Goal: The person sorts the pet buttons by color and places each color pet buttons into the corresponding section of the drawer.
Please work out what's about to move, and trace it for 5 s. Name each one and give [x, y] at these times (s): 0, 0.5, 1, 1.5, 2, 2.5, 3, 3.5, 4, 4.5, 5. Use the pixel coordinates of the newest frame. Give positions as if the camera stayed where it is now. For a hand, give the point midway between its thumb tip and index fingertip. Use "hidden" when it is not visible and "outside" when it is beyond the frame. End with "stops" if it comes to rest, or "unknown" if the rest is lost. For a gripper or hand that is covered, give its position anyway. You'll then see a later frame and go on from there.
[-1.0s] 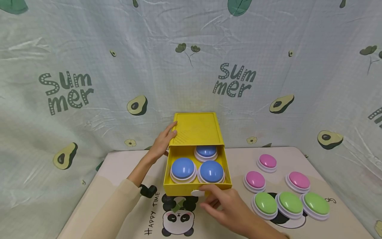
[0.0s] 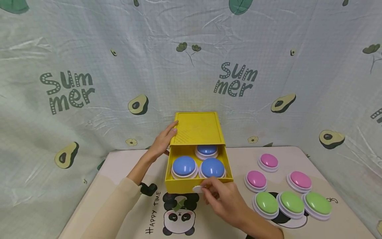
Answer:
yellow drawer with white tab: [199, 173] [199, 169] [198, 164] [198, 159] [198, 154] stops
right hand: [199, 191] [199, 184] [198, 174] [197, 165] [197, 159] [197, 156] [197, 154] [199, 163] [198, 169] stops

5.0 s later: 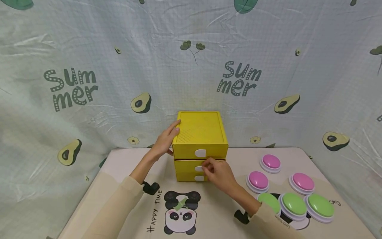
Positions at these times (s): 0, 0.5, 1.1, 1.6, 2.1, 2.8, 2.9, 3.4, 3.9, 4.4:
yellow drawer with white tab: [199, 167] [200, 170] [200, 171] [200, 174] [200, 177] [200, 180] [201, 181] [200, 184] stops
right hand: [200, 169] [200, 173] [201, 179] [202, 183] [201, 190] [202, 197] [202, 199] [200, 206] [201, 209] [222, 181]

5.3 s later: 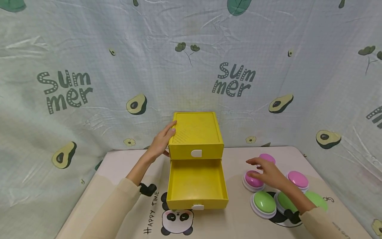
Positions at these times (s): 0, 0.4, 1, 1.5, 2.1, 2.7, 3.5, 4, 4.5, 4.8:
pink pet button: [254, 181] [254, 181] [254, 181] [254, 178] [248, 170] [235, 168] [195, 177] [186, 186] stops
right hand: [245, 169] [245, 174] [245, 181] [246, 176] [240, 169] [226, 169] [187, 178] [180, 186] stops

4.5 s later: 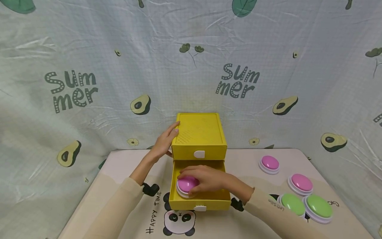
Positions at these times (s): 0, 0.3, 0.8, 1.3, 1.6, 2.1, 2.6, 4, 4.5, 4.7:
right hand: [181, 186] [180, 187] [184, 186] [183, 186] [183, 186] [202, 171] [231, 151] [262, 156] [263, 162] [264, 164]

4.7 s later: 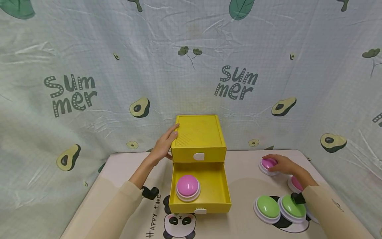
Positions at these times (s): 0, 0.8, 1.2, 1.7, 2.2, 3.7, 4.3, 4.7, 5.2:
pink pet button: [269, 165] [269, 164] [267, 160] [259, 156] [243, 160] [212, 177] [210, 178] [209, 178] [209, 176]
right hand: [263, 164] [263, 163] [260, 158] [252, 155] [235, 160] [205, 179] [204, 182] [204, 181] [208, 178]

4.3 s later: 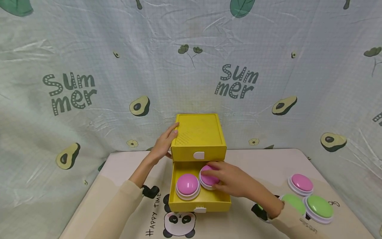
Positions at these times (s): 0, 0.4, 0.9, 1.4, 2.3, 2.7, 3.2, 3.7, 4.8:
pink pet button: [301, 184] [301, 184] [301, 184] [301, 184] [301, 184] [301, 184] [301, 184] [302, 184] [286, 174]
right hand: [204, 181] [204, 179] [208, 177] [205, 175] [246, 164] [275, 163] [289, 175] [291, 182] [277, 173]

